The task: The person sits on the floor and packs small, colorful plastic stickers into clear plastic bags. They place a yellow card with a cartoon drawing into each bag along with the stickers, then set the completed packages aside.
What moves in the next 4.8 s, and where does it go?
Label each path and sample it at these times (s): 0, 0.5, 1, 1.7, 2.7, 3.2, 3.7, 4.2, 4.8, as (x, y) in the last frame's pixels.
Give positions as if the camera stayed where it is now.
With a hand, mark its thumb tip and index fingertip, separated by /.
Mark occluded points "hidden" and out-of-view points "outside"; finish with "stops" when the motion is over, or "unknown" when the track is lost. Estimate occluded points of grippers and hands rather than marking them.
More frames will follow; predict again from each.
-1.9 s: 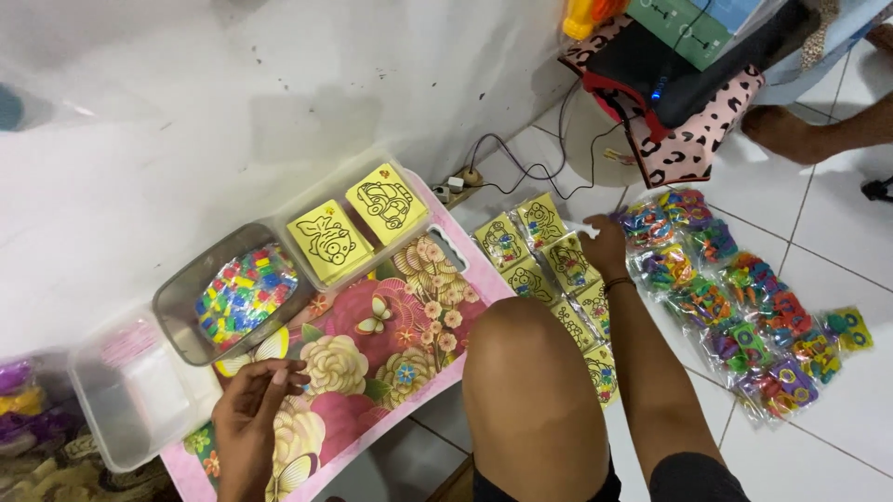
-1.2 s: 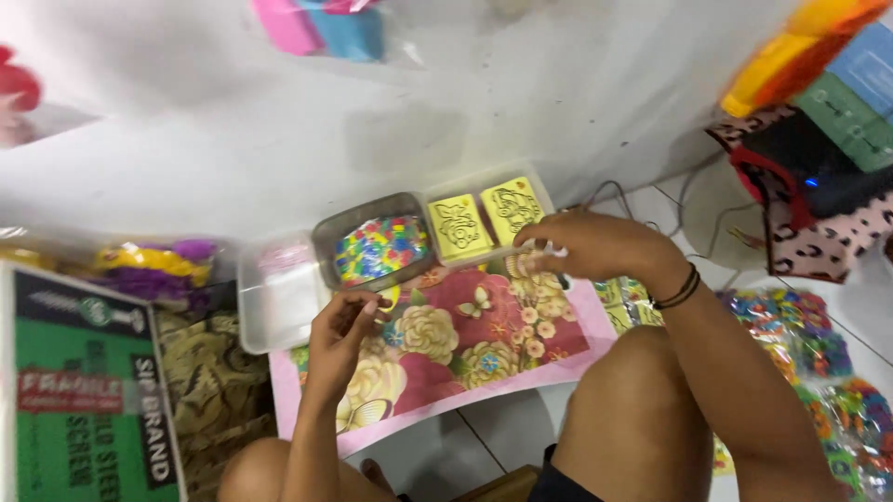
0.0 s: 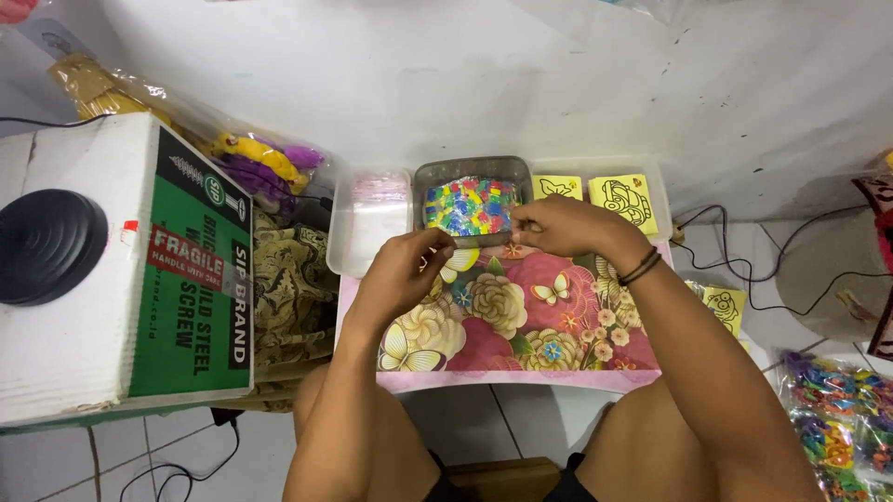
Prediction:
clear plastic bag: hidden hidden hidden hidden (430, 161) (455, 193) (469, 206) (475, 215) (476, 198)
left hand: (445, 253)/(451, 248) (430, 208)/(433, 203) (390, 180)/(396, 176) (389, 192)/(394, 187) (371, 175)/(415, 208) (416, 183)/(424, 193) (451, 219)/(450, 223) (464, 231)/(459, 223) (455, 230)/(449, 228)
right hand: (521, 240)/(526, 241) (456, 248)/(460, 241) (386, 221)/(388, 221) (385, 211)/(383, 218) (445, 177)/(434, 163) (476, 170)/(456, 174) (491, 226)/(486, 223) (494, 221)/(492, 219) (495, 209)/(507, 154)

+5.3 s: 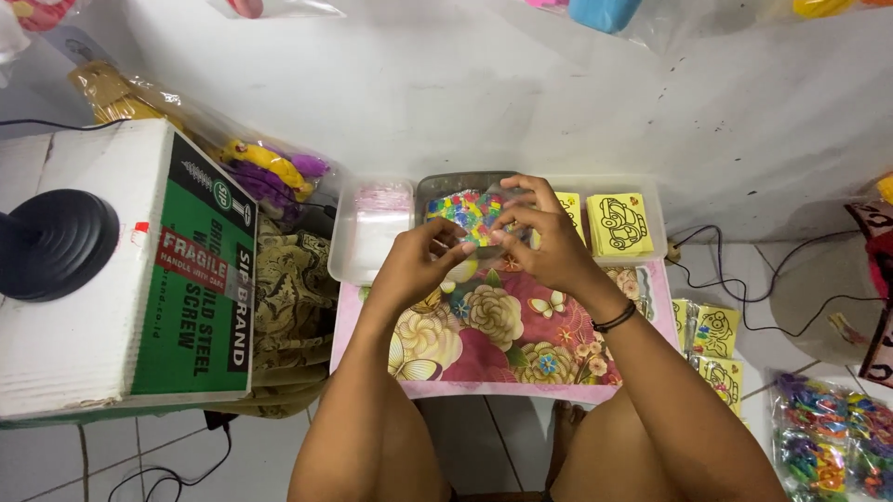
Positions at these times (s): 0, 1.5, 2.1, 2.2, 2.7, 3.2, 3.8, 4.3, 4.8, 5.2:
clear plastic bag: (486, 227) (497, 230) (489, 228) (489, 228) (488, 233) (487, 243) (491, 244) (492, 240) (476, 222) (473, 208)
yellow card with fish drawing: (564, 215) (558, 222) (580, 177) (584, 178) (561, 192) (544, 205) (508, 238) (514, 232) (527, 200) (530, 190)
left hand: (468, 252)/(461, 239) (470, 252)/(467, 247) (468, 254)/(466, 246) (469, 254)/(467, 246) (475, 256)/(471, 249) (476, 254)/(472, 253) (468, 252)/(476, 245) (462, 255)/(470, 243) (444, 261)/(447, 210) (414, 204)/(420, 192)
right hand: (494, 235)/(494, 234) (566, 240)/(555, 227) (632, 170)/(622, 164) (630, 173)/(624, 165) (607, 182)/(601, 176) (591, 188)/(580, 180) (534, 228)/(539, 217) (544, 226)/(551, 211) (567, 219)/(547, 210) (569, 211)/(558, 200)

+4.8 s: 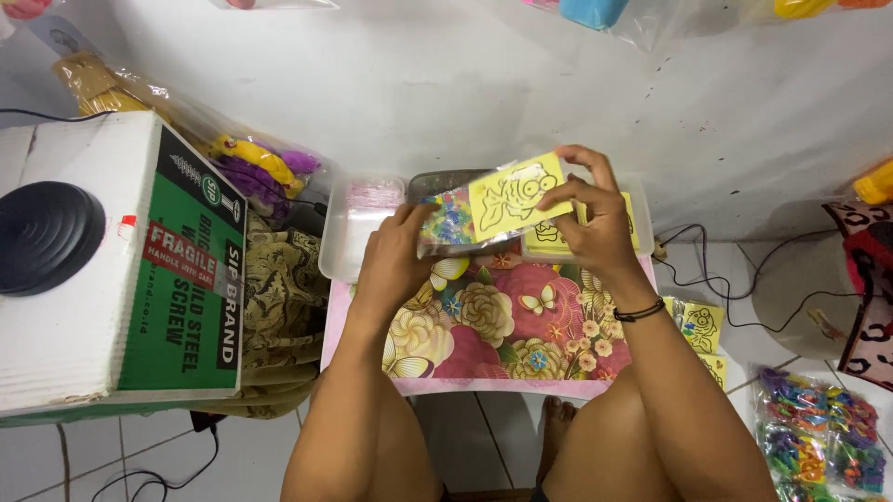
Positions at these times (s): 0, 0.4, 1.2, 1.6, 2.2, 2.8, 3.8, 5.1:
clear plastic bag: (467, 219) (464, 205) (497, 197) (491, 198) (466, 207) (431, 180) (452, 196) (493, 226)
yellow card with fish drawing: (518, 197) (521, 186) (504, 193) (478, 202) (451, 212) (418, 190) (436, 203) (478, 229)
small packet of colorful stickers: hidden hidden hidden hidden hidden hidden (532, 183) (531, 214)
left hand: (435, 258)/(439, 207) (405, 201)/(411, 189) (457, 232)/(450, 211) (449, 229)/(445, 212) (427, 225)/(421, 211) (400, 207)/(395, 195) (416, 216)/(412, 201) (454, 232)/(458, 216)
right hand: (558, 215)/(537, 206) (560, 207)/(549, 197) (557, 185)/(562, 178) (543, 189)/(531, 186) (521, 210)/(520, 206) (488, 230)/(494, 227) (548, 177)/(557, 157) (551, 211)/(560, 176)

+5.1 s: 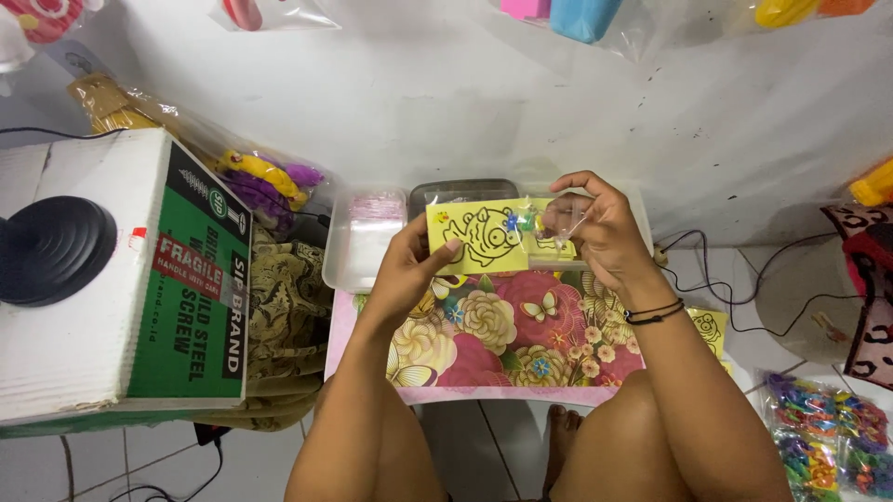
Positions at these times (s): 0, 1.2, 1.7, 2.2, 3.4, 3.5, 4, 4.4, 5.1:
clear plastic bag: (491, 234) (503, 261) (506, 261) (507, 264) (450, 227) (450, 229) (453, 231) stops
yellow card with fish drawing: (477, 237) (492, 260) (495, 260) (496, 263) (440, 232) (440, 233) stops
small packet of colorful stickers: (527, 222) (492, 245) (488, 238) (485, 241) (420, 213) (420, 214) (424, 215) stops
left hand: (454, 240)/(457, 225) (479, 250)/(474, 246) (473, 248)/(476, 252) (469, 253)/(473, 256) (408, 218)/(421, 225) (408, 219)/(421, 226) (413, 221)/(424, 227) stops
right hand: (547, 219)/(555, 185) (525, 253)/(528, 249) (514, 243)/(517, 242) (514, 247)/(518, 240) (453, 321)/(428, 304) (453, 323)/(431, 309) (449, 311)/(437, 311) (455, 311)/(439, 312) (454, 302)/(432, 305)

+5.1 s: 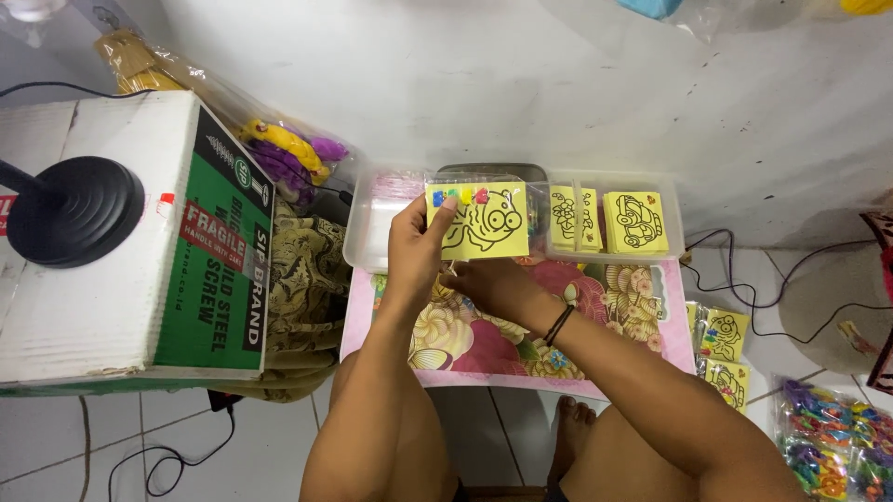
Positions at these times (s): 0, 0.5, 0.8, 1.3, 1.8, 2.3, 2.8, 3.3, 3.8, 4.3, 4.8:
clear plastic bag: (488, 218) (488, 218) (487, 218) (488, 217) (488, 216) (491, 212) (500, 213) (521, 230) (518, 225) (514, 222) (499, 210)
yellow card with fish drawing: (477, 220) (476, 221) (475, 221) (476, 220) (476, 219) (476, 215) (481, 217) (507, 233) (504, 228) (500, 225) (491, 216)
small packet of colorful stickers: (460, 197) (459, 198) (458, 198) (459, 197) (459, 196) (455, 192) (459, 195) (490, 207) (488, 204) (483, 204) (469, 198)
left hand: (448, 202)/(459, 206) (447, 200)/(458, 206) (447, 200)/(456, 207) (447, 202)/(456, 209) (447, 201)/(456, 207) (443, 195)/(453, 200) (448, 199)/(456, 203) (474, 205)/(487, 214) (499, 234)/(489, 215) (495, 232)/(485, 213) (485, 222)/(473, 206)
right hand: (475, 287)/(453, 288) (474, 292)/(465, 296) (473, 301)/(472, 304) (474, 297)/(469, 299) (472, 281)/(462, 285) (542, 225)/(537, 214) (574, 209)/(572, 200) (540, 243)/(536, 227) (546, 235)/(547, 222) (551, 225)/(533, 231) (664, 174)/(569, 211)

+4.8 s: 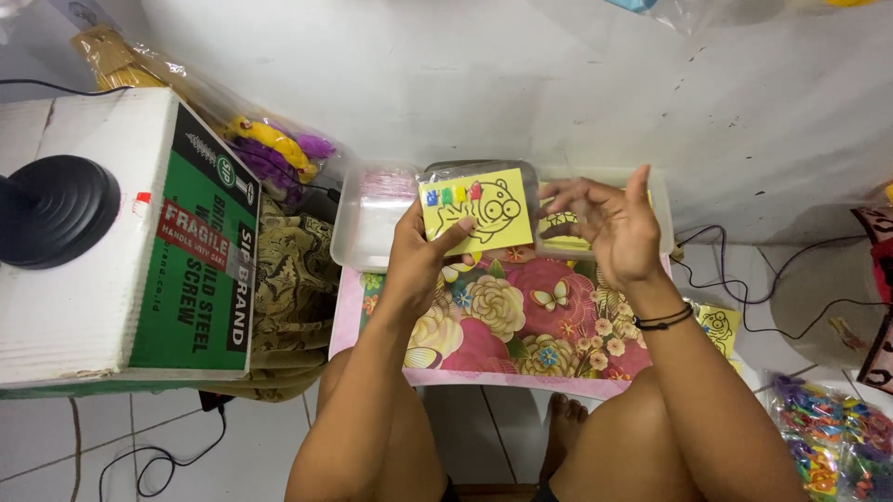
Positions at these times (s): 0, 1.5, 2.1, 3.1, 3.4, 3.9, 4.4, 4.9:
clear plastic bag: (484, 208) (528, 187) (506, 237) (511, 247) (506, 241) (549, 244) (571, 253) (601, 253)
yellow card with fish drawing: (476, 213) (517, 202) (507, 253) (512, 250) (506, 242) (549, 246) (571, 255) (601, 253)
small packet of colorful stickers: (453, 195) (491, 201) (486, 273) (497, 274) (492, 266) (536, 274) (558, 282) (584, 276)
left hand: (469, 220)/(458, 204) (470, 207)/(468, 205) (467, 217)/(446, 184) (475, 232)/(460, 206) (472, 223)/(455, 199) (509, 237)/(488, 204) (529, 242)/(516, 214) (546, 248)/(530, 219)
right hand: (649, 170)/(555, 208) (561, 196)/(608, 135) (537, 228)/(532, 180) (533, 212)/(537, 184) (540, 239)/(532, 194) (580, 238)/(577, 211) (605, 246)/(602, 226) (637, 246)/(642, 233)

